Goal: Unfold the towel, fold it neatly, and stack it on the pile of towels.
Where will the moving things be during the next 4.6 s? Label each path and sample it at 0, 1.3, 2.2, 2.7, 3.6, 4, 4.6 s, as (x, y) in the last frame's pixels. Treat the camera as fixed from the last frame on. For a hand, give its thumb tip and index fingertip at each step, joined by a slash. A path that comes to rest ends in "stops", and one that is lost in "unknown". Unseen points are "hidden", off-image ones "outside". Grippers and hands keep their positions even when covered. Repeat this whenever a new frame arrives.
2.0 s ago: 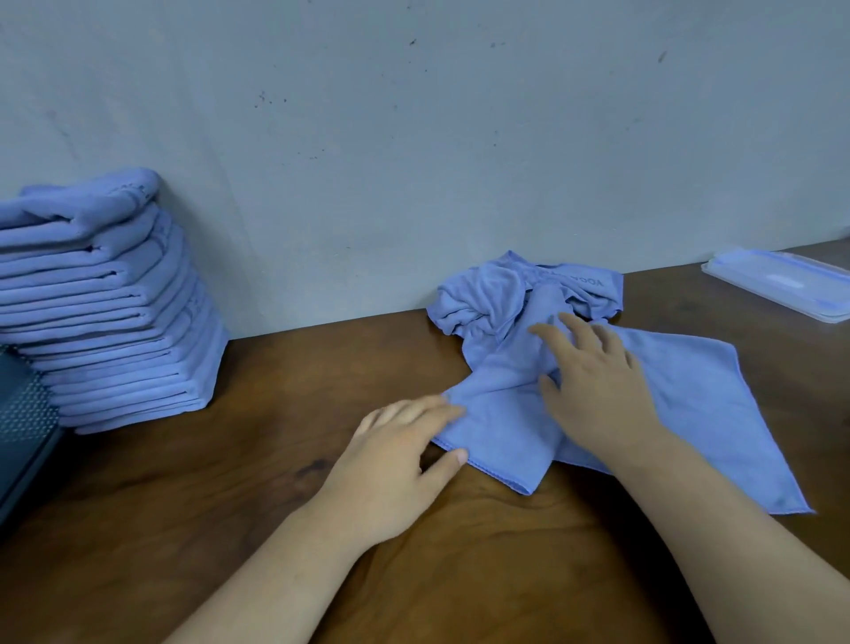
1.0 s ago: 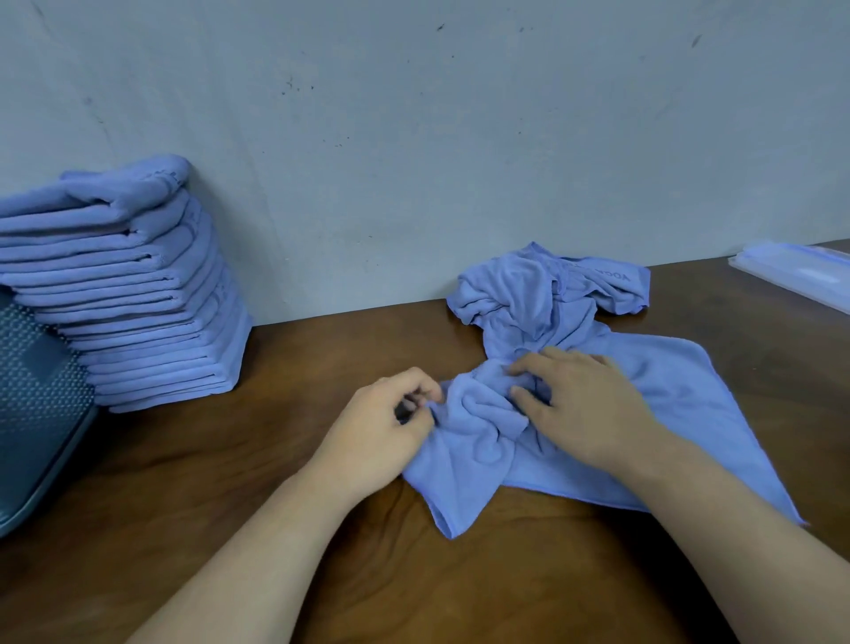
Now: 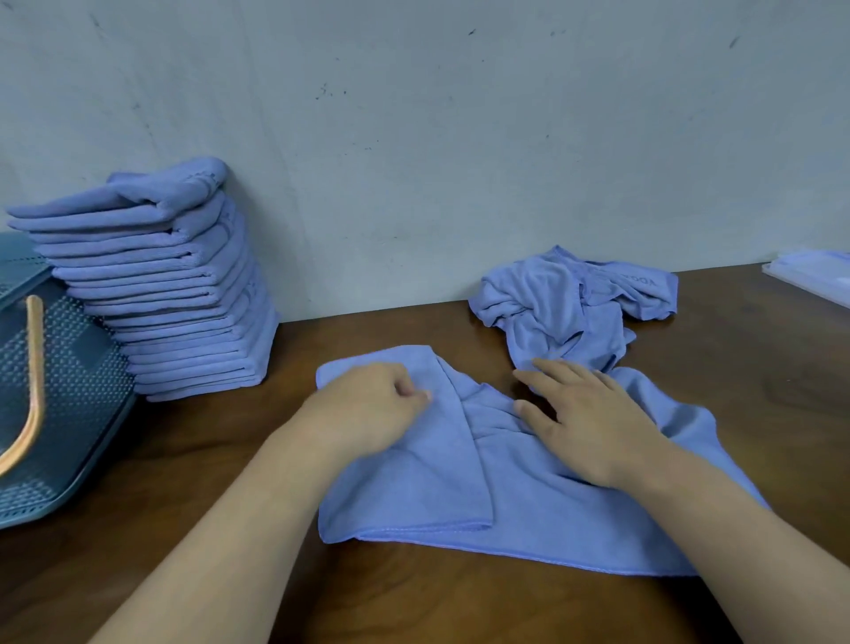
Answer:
blue microfiber towel: (525, 478) (479, 524) (450, 512) (442, 494) (451, 510) (458, 497) (462, 506)
left hand: (425, 388)/(410, 405) (425, 382)/(400, 357) (418, 400)/(414, 369) (361, 371)/(352, 346) (390, 509)/(381, 495) (344, 488)/(303, 512) outside/(444, 609)
right hand: (519, 398)/(517, 370) (471, 488)/(438, 493) (479, 350)/(470, 337) (461, 357)/(472, 319) (457, 488)/(444, 470) (519, 421)/(558, 471) (512, 546)/(488, 509)

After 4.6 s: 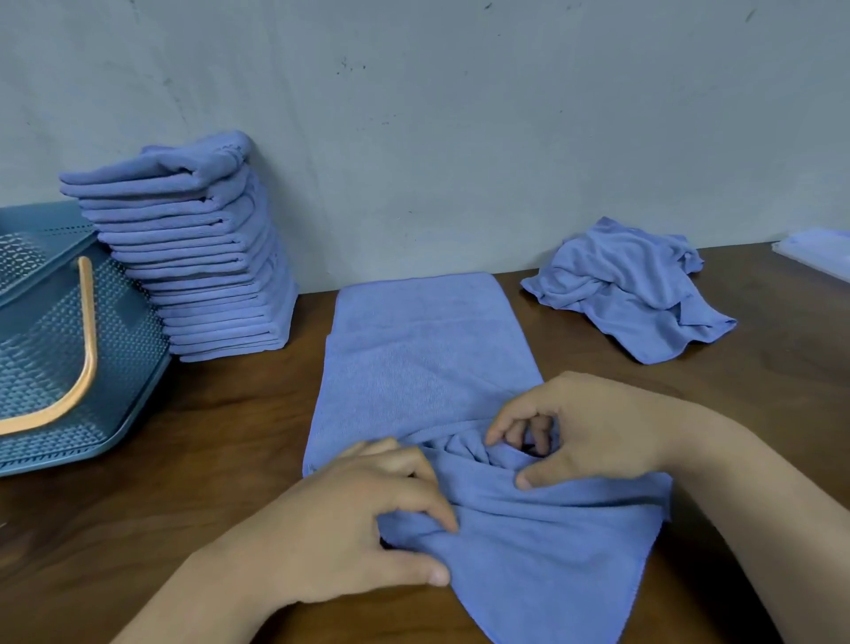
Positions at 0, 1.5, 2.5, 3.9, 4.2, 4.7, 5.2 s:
blue microfiber towel: (471, 451) (434, 457) (428, 455) (435, 443) (440, 445) (441, 451) (452, 471)
left hand: (452, 581)/(456, 532) (345, 496)/(340, 446) (330, 377)/(338, 404) (343, 355)/(349, 333) (356, 365)/(366, 344) (362, 373)/(370, 358) (358, 375)/(372, 365)
right hand: (517, 483)/(495, 452) (526, 446)/(514, 437) (477, 562)/(491, 511) (486, 381)/(478, 358) (534, 366)/(502, 337) (533, 379)/(519, 340) (543, 368)/(518, 348)

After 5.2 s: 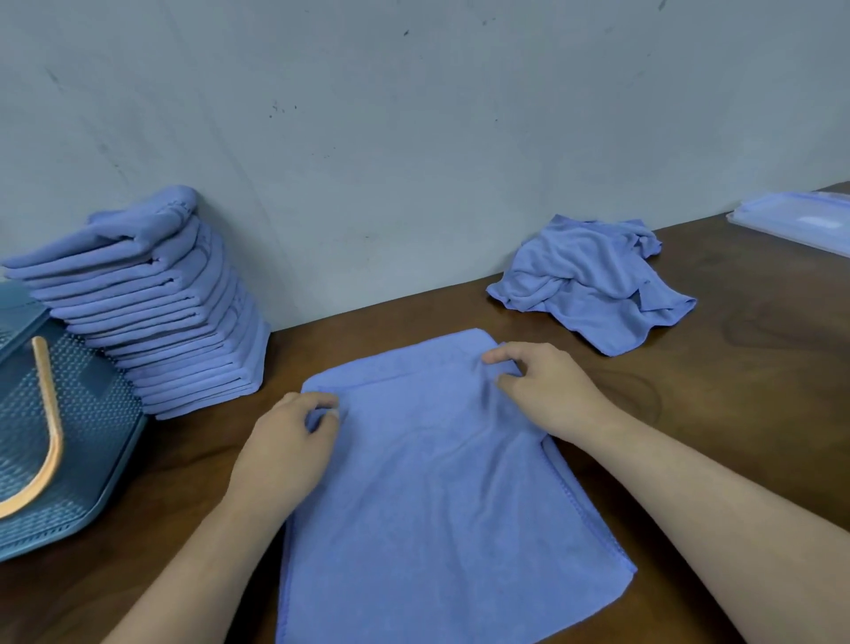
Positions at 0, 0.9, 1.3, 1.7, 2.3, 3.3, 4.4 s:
blue microfiber towel: (432, 491) (428, 474) (434, 474) (434, 474) (431, 471) (426, 469) (423, 458)
left hand: (328, 409)/(341, 396) (323, 399)/(323, 377) (320, 396)/(317, 367) (312, 392)/(316, 365) (325, 386)/(313, 355) (373, 400)/(368, 366) (355, 448)/(362, 428)
right hand: (509, 374)/(483, 357) (506, 345)/(476, 314) (482, 355)/(470, 338) (479, 341)/(467, 330) (472, 346)/(472, 329) (426, 388)/(418, 352) (452, 436)/(442, 387)

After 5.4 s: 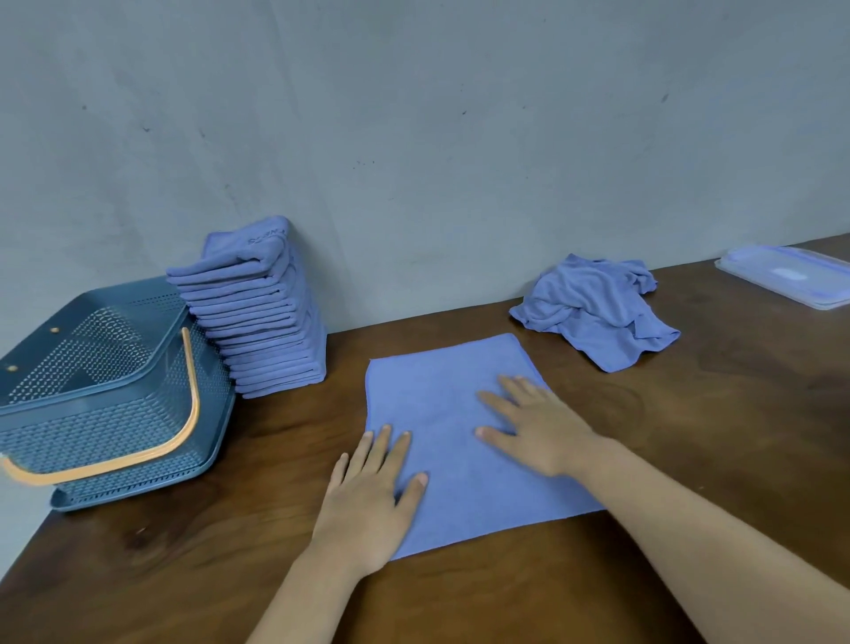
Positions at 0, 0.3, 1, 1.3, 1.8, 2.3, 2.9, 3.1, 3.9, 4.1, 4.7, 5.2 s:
blue microfiber towel: (462, 441) (462, 441) (462, 441) (462, 441) (462, 441) (462, 441) (474, 432) (472, 433) (477, 436) (485, 441) (480, 411) (466, 384)
left hand: (420, 468)/(406, 422) (412, 443)/(407, 423) (426, 389)/(397, 360) (430, 403)/(417, 380) (465, 502)/(460, 466) (494, 551)/(488, 550) (506, 521)/(495, 531) (492, 510)/(487, 525) (391, 535)/(404, 528) (389, 530)/(399, 522) (384, 425)/(391, 430) (388, 368)/(380, 346)
right hand: (479, 428)/(479, 387) (493, 398)/(492, 365) (488, 367)/(485, 340) (481, 396)/(470, 374) (522, 490)/(514, 431) (541, 534)/(504, 534) (527, 529)/(514, 522) (529, 529)/(515, 508) (597, 490)/(581, 477) (607, 488)/(596, 476) (584, 401)/(573, 406) (527, 349)/(525, 336)

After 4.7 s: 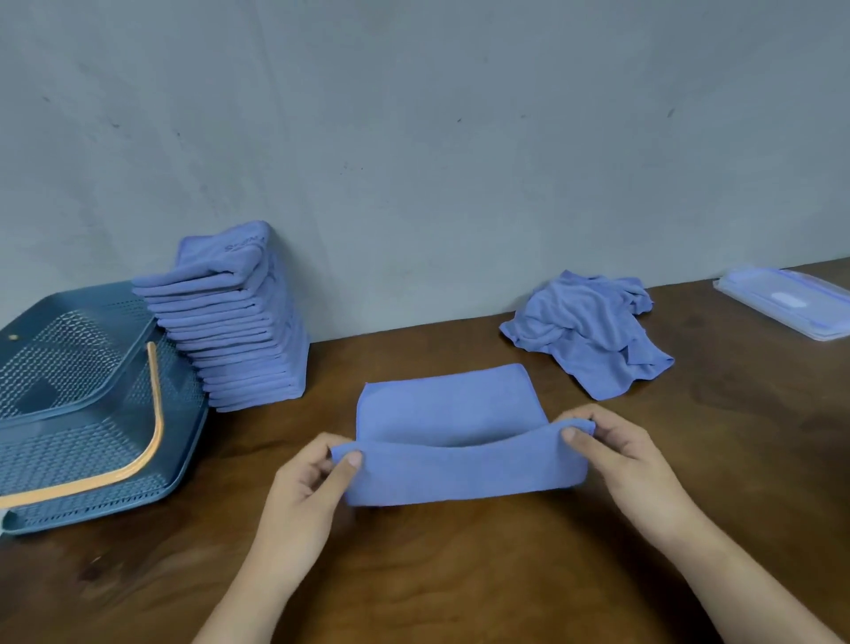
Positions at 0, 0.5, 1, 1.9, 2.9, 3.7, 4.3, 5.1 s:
blue microfiber towel: (458, 445) (449, 405) (449, 401) (443, 402) (443, 402) (453, 419) (455, 411) (463, 412)
left hand: (358, 453)/(366, 456) (371, 381)/(363, 357) (369, 396)/(378, 377) (445, 412)/(441, 382) (425, 428)/(396, 382) (442, 418)/(445, 379) (470, 451)/(467, 396) (466, 438)/(465, 393)
right hand: (568, 432)/(557, 438) (515, 366)/(513, 352) (530, 379)/(511, 356) (460, 407)/(452, 377) (473, 431)/(477, 376) (503, 396)/(511, 389) (506, 404)/(496, 380) (500, 409)/(495, 383)

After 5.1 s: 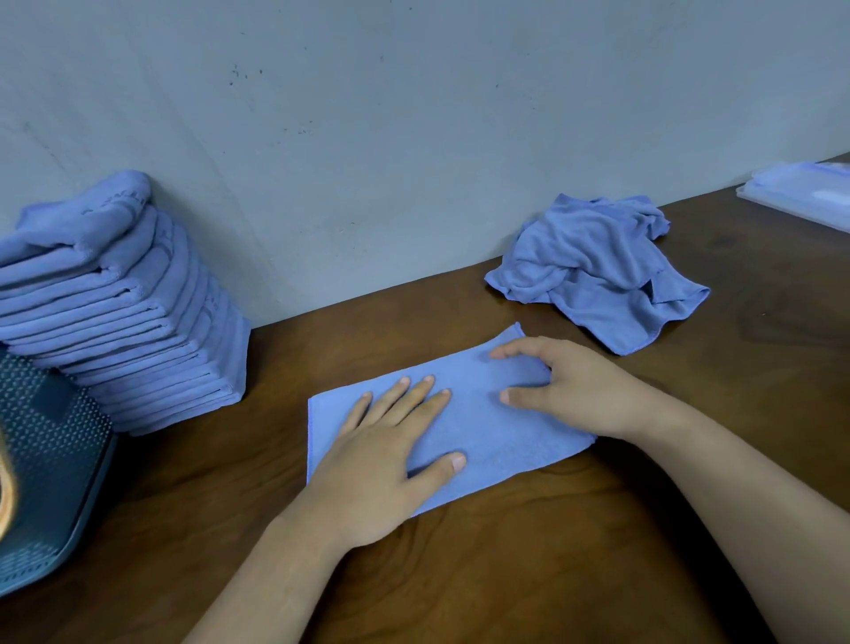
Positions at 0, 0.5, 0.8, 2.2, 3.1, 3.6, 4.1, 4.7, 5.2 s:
blue microfiber towel: (449, 428) (419, 444) (378, 457) (293, 488) (318, 480) (248, 495) (89, 528) outside outside
left hand: (460, 449)/(452, 383) (323, 501)/(322, 447) (322, 490)/(322, 445) (304, 485)/(303, 429) (323, 496)/(321, 460) (281, 448)/(227, 401) (174, 452)/(146, 459) outside outside
right hand: (502, 397)/(491, 362) (504, 389)/(496, 337) (459, 356)/(432, 301) (381, 418)/(367, 401) (396, 403)/(416, 399) (353, 399)/(355, 358) (302, 387)/(270, 358) (28, 205)/outside (55, 164)/(36, 146)

